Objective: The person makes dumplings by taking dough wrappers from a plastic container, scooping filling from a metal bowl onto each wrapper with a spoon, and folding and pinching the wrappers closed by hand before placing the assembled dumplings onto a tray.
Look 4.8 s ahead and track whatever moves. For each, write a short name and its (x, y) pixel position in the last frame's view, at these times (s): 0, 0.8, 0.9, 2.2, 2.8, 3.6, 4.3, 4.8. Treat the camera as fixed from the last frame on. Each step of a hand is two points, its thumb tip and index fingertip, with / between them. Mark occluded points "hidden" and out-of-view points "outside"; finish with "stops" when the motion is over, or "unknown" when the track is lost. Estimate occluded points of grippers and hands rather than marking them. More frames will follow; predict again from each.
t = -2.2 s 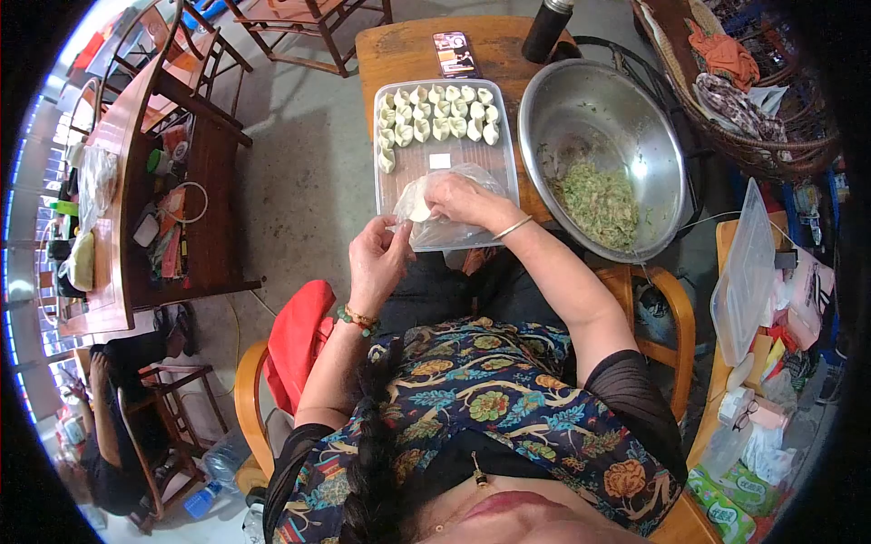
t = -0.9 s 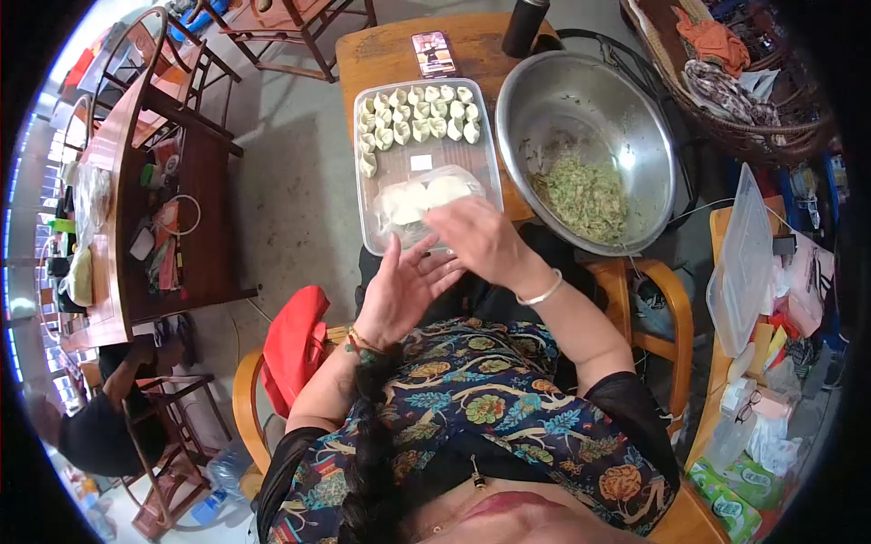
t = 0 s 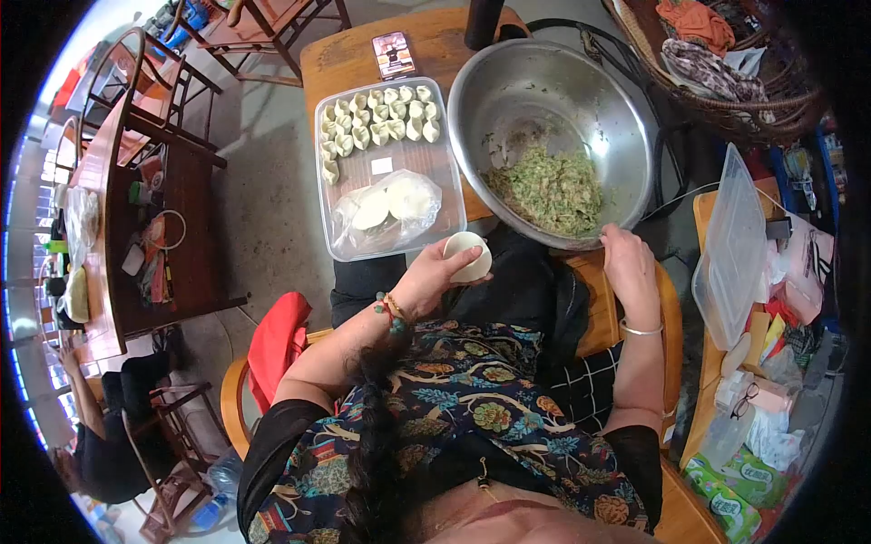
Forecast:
round dumpling wrapper: (467, 256) (511, 248) (511, 249) (510, 246) (482, 242) (473, 247) (463, 252) (458, 250)
metal spoon: (588, 234) (603, 219) (601, 221) (575, 224) (536, 241) (520, 243) (511, 255) (500, 255)
left hand: (476, 246)/(481, 247) (516, 224)/(519, 236) (519, 223)/(521, 235) (517, 222)/(520, 230) (476, 258)/(491, 222) (465, 245)/(481, 221) (437, 231)/(475, 226) (429, 231)/(467, 226)
right hand: (607, 238)/(610, 234) (628, 220)/(628, 221) (625, 220)/(626, 225) (605, 228)/(600, 230) (569, 271)/(568, 257) (555, 282)/(553, 268) (557, 281)/(549, 271) (540, 281)/(536, 269)

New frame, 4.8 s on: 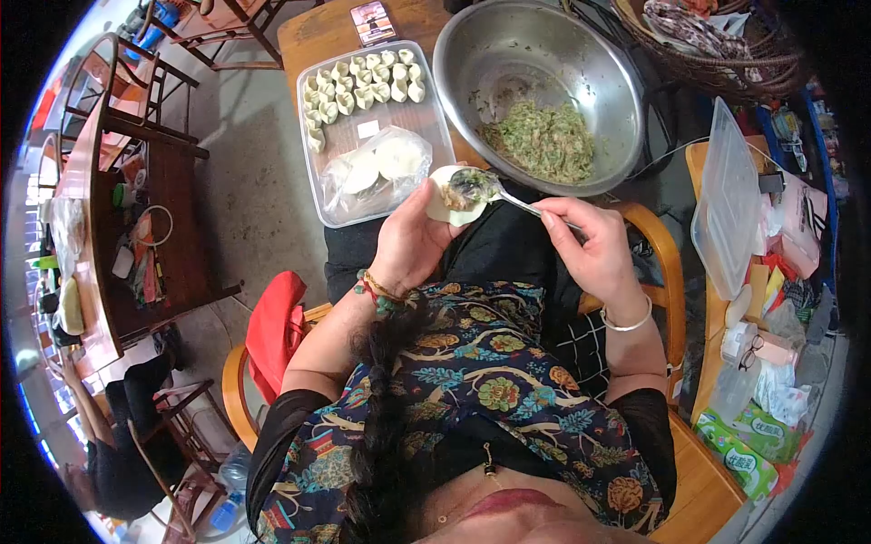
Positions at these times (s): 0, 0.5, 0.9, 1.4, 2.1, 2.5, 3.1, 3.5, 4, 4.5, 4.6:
round dumpling wrapper: (456, 196) (446, 192) (433, 192) (440, 212) (448, 232) (447, 223) (444, 216) stops
metal spoon: (501, 194) (516, 173) (565, 173) hidden hidden hidden hidden hidden hidden hidden hidden
left hand: (425, 177)/(463, 172) (412, 176)/(448, 169) (401, 175)/(437, 169) (403, 187)/(445, 187) (464, 245)/(475, 230) (457, 230)/(461, 212) (438, 214)/(446, 207) stops
right hand: (545, 218)/(539, 207) (566, 197)/(561, 183) (577, 184)/(588, 188) (470, 242)/(457, 229) (460, 225)/(461, 215) (464, 220)/(467, 208) (465, 215)/(468, 205) (459, 219)/(462, 211) (465, 217)/(466, 210) (466, 215)/(469, 215) (465, 218)/(469, 217)

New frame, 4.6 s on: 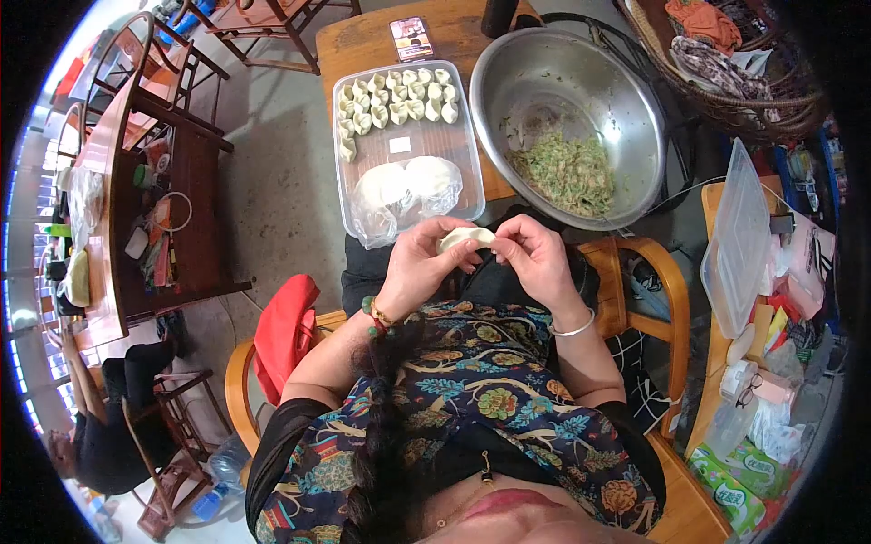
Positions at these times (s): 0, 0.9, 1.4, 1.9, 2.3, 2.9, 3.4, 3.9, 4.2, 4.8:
left hand: (471, 242)/(472, 229) (466, 244)/(468, 237) (470, 245)/(471, 237) (466, 246)/(467, 240) (462, 243)/(463, 228) (459, 246)/(460, 240) (458, 240)/(460, 232) (462, 242)/(466, 240) (456, 243)/(459, 237) (427, 213)/(486, 230)
right hand: (491, 244)/(495, 242) (489, 250)/(494, 240) (490, 246)/(492, 235) (482, 249)/(484, 234) (484, 244)/(485, 235) (478, 249)/(478, 232) (479, 249)/(482, 239) (481, 245)/(485, 237) (475, 244)/(478, 234) (474, 245)/(474, 232)

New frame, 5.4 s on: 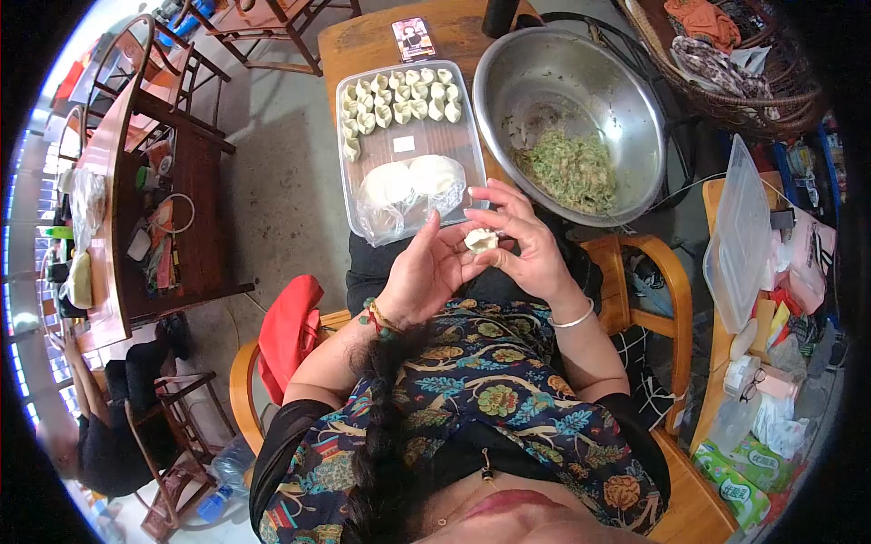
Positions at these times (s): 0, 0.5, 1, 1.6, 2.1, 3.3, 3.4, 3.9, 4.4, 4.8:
round dumpling wrapper: (480, 241) (476, 248) (476, 242) (472, 230) (455, 226) (368, 151) stops
left hand: (432, 210)/(490, 226) (433, 214)/(486, 221) (441, 217)/(487, 223) (456, 230)/(478, 210) (444, 230)/(460, 205) (335, 217)/(331, 192) (331, 220)/(331, 197) (334, 224)/(338, 207) (361, 240)/(341, 219) (369, 232)/(363, 227)
right hand: (474, 255)/(467, 230) (477, 255)/(468, 239) (477, 256)/(472, 215) (475, 238)/(475, 208) (460, 236)/(454, 205) (362, 148)/(377, 148) (362, 145)/(375, 144) (357, 143)/(370, 142) (375, 159)/(387, 157) (405, 221)/(406, 214)

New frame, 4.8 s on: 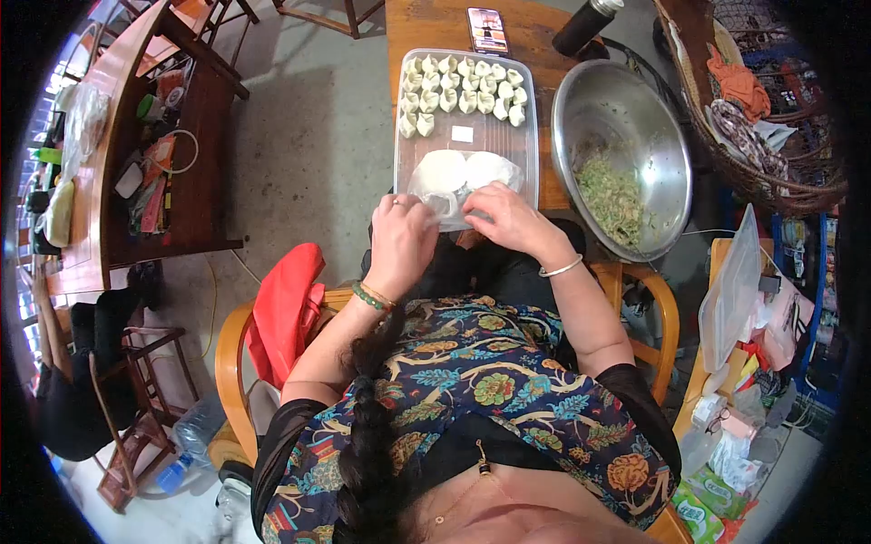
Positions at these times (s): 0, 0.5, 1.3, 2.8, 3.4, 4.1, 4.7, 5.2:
round dumpling wrapper: hidden hidden hidden (434, 181) (465, 195) (506, 215) (566, 247) (587, 253)
clear plastic bag of wrappers: (463, 184) (466, 182) (466, 179) (445, 180) (437, 180) (465, 176) stops
left hand: (433, 221)/(429, 215) (430, 206)/(430, 208) (469, 252)/(473, 231) (431, 220)/(428, 219) (458, 226)/(458, 206) (492, 197)/(503, 194) (574, 234)/(568, 236) (596, 229)/(589, 245)
right hand: (469, 218)/(470, 210) (451, 193)/(455, 178) (453, 198)/(447, 179) (447, 194)/(450, 187) (448, 156)/(451, 149) (621, 226)/(635, 212) (666, 252)/(667, 251) (669, 253)/(663, 245)

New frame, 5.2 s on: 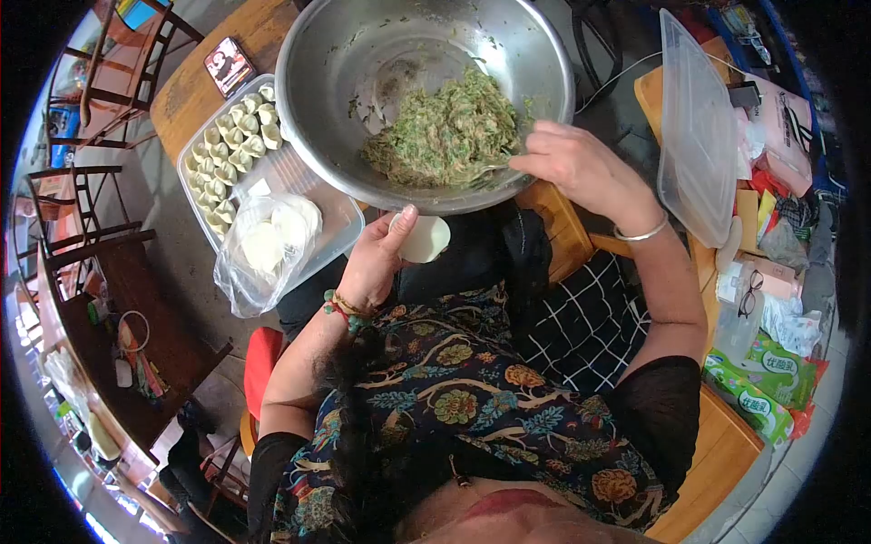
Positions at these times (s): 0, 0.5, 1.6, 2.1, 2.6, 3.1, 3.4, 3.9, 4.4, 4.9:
round dumpling wrapper: (423, 238) (423, 235) (423, 238) (367, 252) (356, 257) (349, 264) (359, 260) (355, 254) (348, 265) (344, 280)
metal spoon: (493, 167) (512, 161) (483, 187) (403, 229) (393, 256) (384, 259) (385, 260) (406, 228) hidden hidden
left hand: (410, 209)/(428, 221) (408, 209)/(426, 220) (408, 210)/(428, 214) (359, 270)/(368, 229) (349, 265)/(356, 229) (321, 272)/(350, 235) (319, 255)/(361, 232) (309, 251)/(350, 228) (291, 260)/(347, 236) (286, 271)/(346, 249)
right hand: (542, 167)/(526, 162) (550, 158)/(535, 151) (524, 185)/(517, 191) (469, 246)/(452, 227) (449, 276)/(436, 261) (453, 280)/(438, 265) (446, 277)/(433, 263) (478, 253)/(466, 236) (446, 258)/(432, 232) (369, 310)/(357, 305)

